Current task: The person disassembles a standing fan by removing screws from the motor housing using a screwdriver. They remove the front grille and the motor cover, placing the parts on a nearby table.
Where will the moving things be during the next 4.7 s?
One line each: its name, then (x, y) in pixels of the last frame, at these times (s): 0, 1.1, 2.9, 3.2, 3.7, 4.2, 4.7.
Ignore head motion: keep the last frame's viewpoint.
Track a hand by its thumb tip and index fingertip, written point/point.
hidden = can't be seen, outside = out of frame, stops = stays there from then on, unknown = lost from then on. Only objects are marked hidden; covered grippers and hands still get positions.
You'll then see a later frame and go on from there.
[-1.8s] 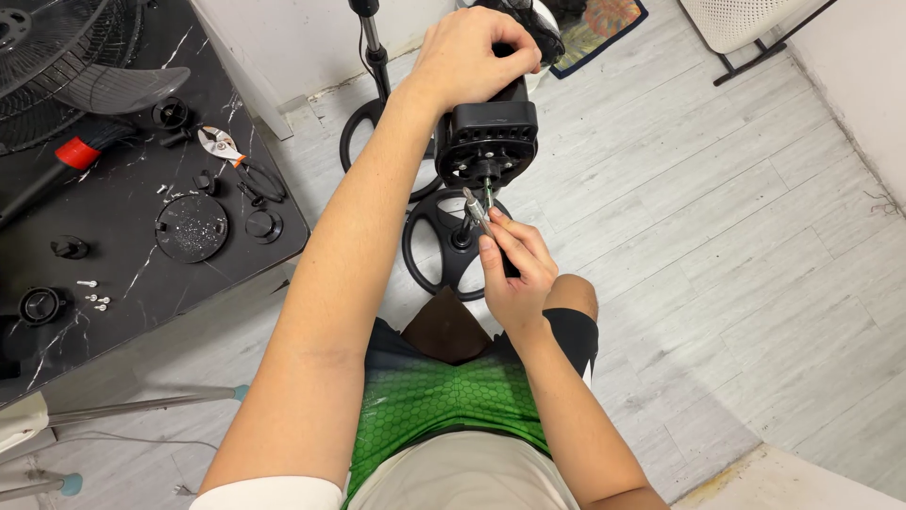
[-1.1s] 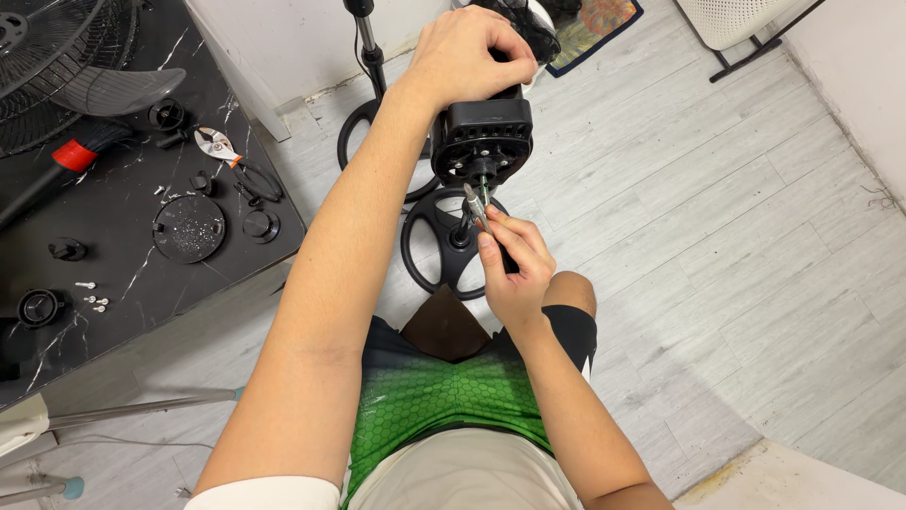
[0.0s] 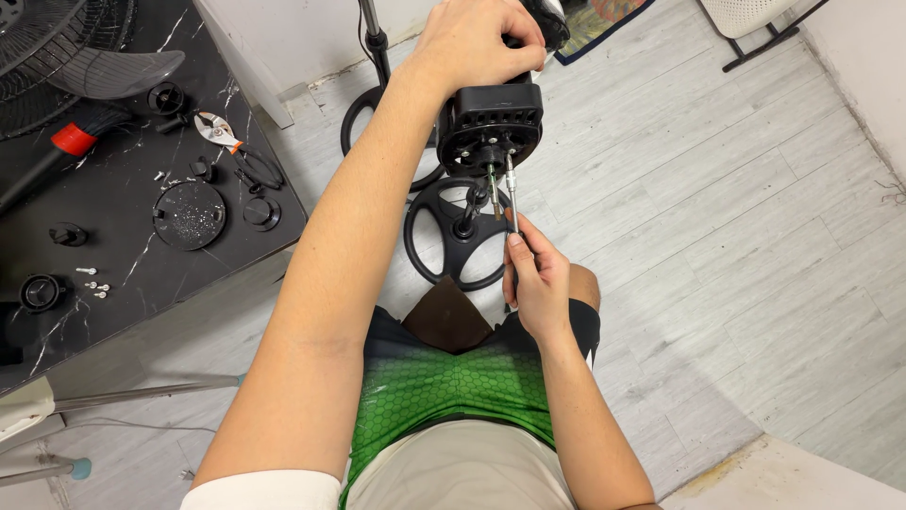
left hand: (535, 60)/(533, 56) (527, 75)/(524, 76) (532, 60)/(526, 52) unknown
right hand: (514, 238)/(506, 212) (544, 229)/(517, 211) (528, 192)/(508, 199) (523, 182)/(512, 194) (528, 181)/(505, 185) (517, 175)/(504, 189) (509, 179)/(494, 184)

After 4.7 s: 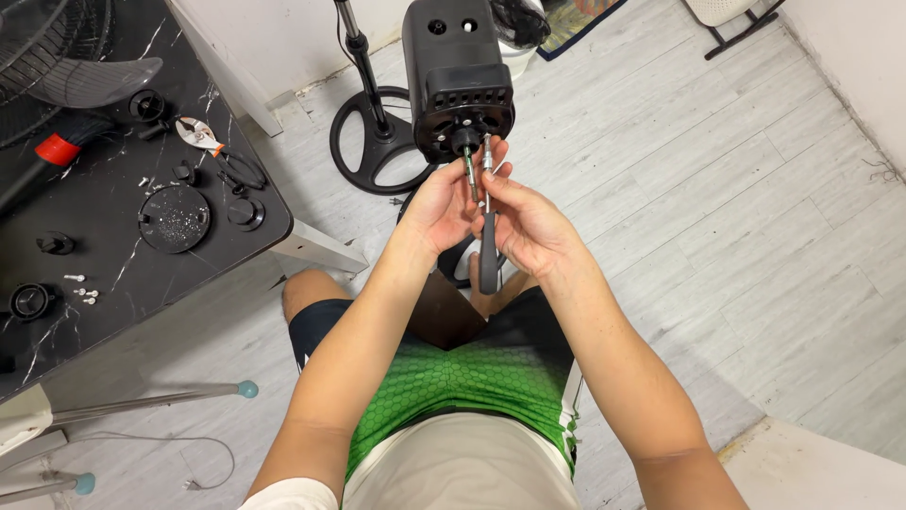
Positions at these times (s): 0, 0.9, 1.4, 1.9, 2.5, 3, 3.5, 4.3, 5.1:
black-handled socket screwdriver: (488, 214) (495, 214) (494, 213) (504, 210) (493, 215) (507, 214) (524, 181) (518, 158) (509, 158)
right hand: (491, 172)/(477, 178) (500, 172)/(481, 176) (494, 169)/(479, 171) (504, 159)/(485, 166) (498, 161)/(487, 164) (487, 167)/(497, 159) (498, 157)/(505, 132) (486, 141)/(489, 143) (482, 143)/(488, 136)

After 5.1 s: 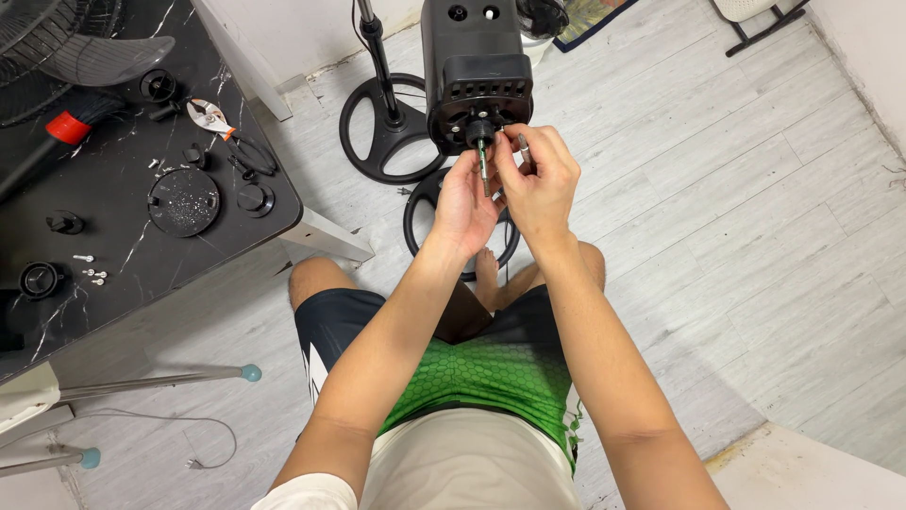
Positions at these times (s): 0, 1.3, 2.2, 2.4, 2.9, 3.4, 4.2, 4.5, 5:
black-handled socket screwdriver: (525, 153) (525, 146) (521, 149) (522, 150) (530, 162) (470, 210) (289, 229) (292, 216) (313, 237)
small silver screw: (501, 129) (503, 129) (501, 132) (499, 136) (502, 145) (436, 194) (234, 227) (236, 224) (221, 227)
left hand: (475, 149)/(499, 146) (474, 150)/(498, 147) (472, 151)/(502, 144) (470, 150)/(498, 146) (475, 158)/(497, 154) (431, 192)/(437, 184) (229, 234)/(223, 230) stops
right hand: (498, 136)/(504, 129) (503, 136)/(510, 131) (507, 141)/(506, 130) (498, 138)/(507, 131) (502, 150)/(506, 140) (435, 202)/(437, 185) (254, 239)/(252, 224) (262, 223)/(259, 220) (294, 212)/(272, 223)

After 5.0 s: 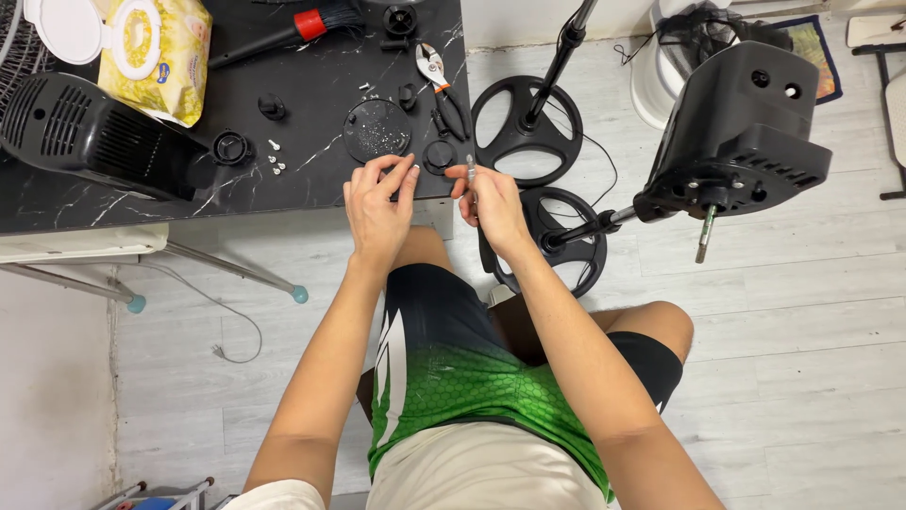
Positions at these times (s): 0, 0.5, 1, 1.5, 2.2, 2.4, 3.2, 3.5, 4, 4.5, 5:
black-handled socket screwdriver: (476, 205) (497, 208) (656, 237) (729, 279) (730, 276) (732, 277) (722, 280) (704, 276) (718, 278) (699, 268) (692, 269)
black fan motor housing: (736, 132) (736, 132) (736, 132) (745, 160) (745, 155) (744, 155) (742, 156) (740, 157) (738, 157) (732, 152) (736, 146)
left hand: (417, 172)/(414, 158) (500, 169)/(497, 153) (676, 137)/(674, 130) (800, 169)/(797, 167) (797, 169)/(793, 163) unknown
right hand: (474, 176)/(447, 176) (495, 173)/(478, 159) (643, 261)/(649, 232) (719, 295)/(736, 266) (723, 290)/(738, 264) (725, 291)/(739, 264) (738, 302)/(713, 267) (721, 292)/(698, 290) (732, 286)/(708, 286) (705, 272)/(671, 273) (704, 279)/(680, 281)

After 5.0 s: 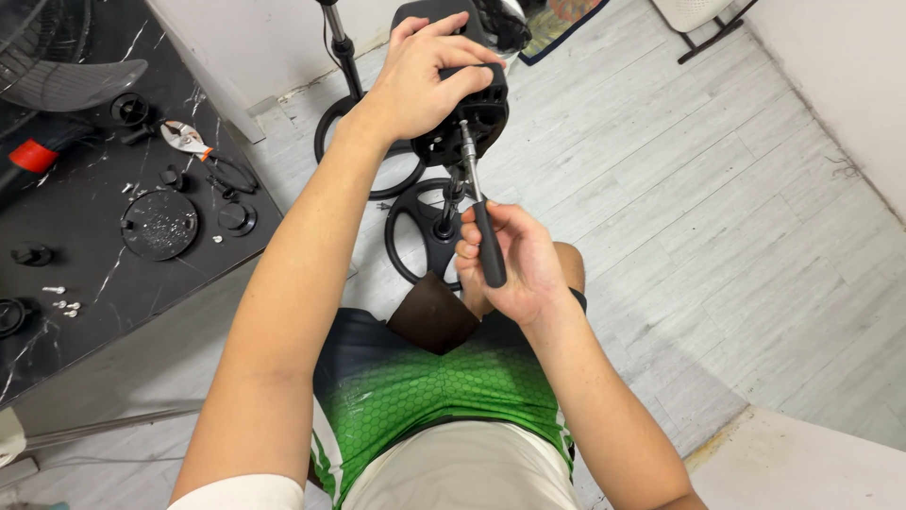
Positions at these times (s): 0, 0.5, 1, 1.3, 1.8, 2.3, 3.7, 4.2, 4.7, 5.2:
left hand: (483, 77)/(490, 79) (478, 80)/(487, 81) (482, 83)/(489, 83) (483, 83)/(490, 83) (484, 82)/(490, 83) (487, 81)/(494, 83) (433, 119)/(444, 111) (452, 131)/(462, 117) (492, 247)/(473, 275) (502, 253)/(478, 274)
right hand: (494, 205)/(473, 218) (488, 195)/(466, 211) (490, 194)/(467, 210) (486, 190)/(461, 189) (494, 182)/(466, 192) (476, 177)/(471, 189) (475, 159)/(469, 166) (480, 142)/(464, 155) (475, 160)/(462, 167) (478, 158)/(464, 163)

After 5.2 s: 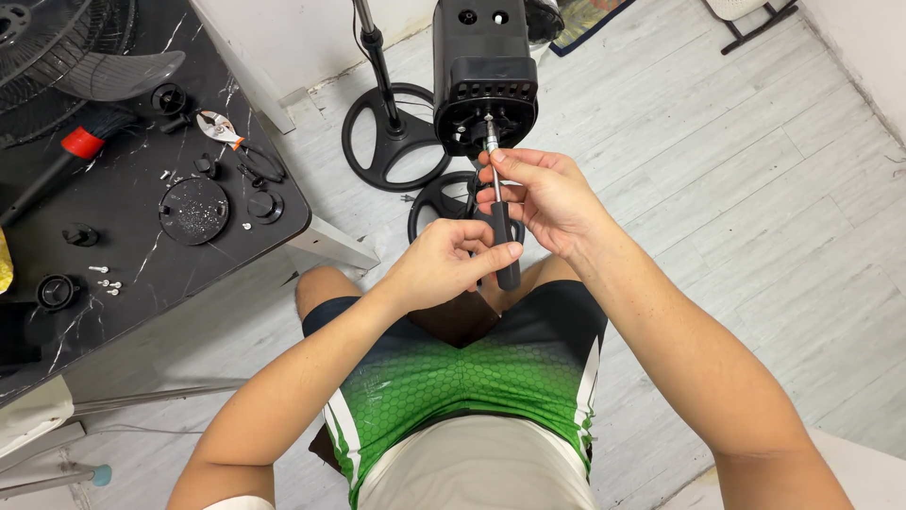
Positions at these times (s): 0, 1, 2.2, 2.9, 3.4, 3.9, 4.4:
black-handled socket screwdriver: (498, 203) (494, 199) (493, 195) (493, 194) (486, 195) (480, 200) (491, 195)
left hand: (518, 251)/(493, 271) (514, 244)/(487, 261) (508, 241)/(492, 261) (506, 229)/(499, 260) (458, 144)/(467, 134) (473, 120)/(465, 117) (481, 123)/(479, 121)

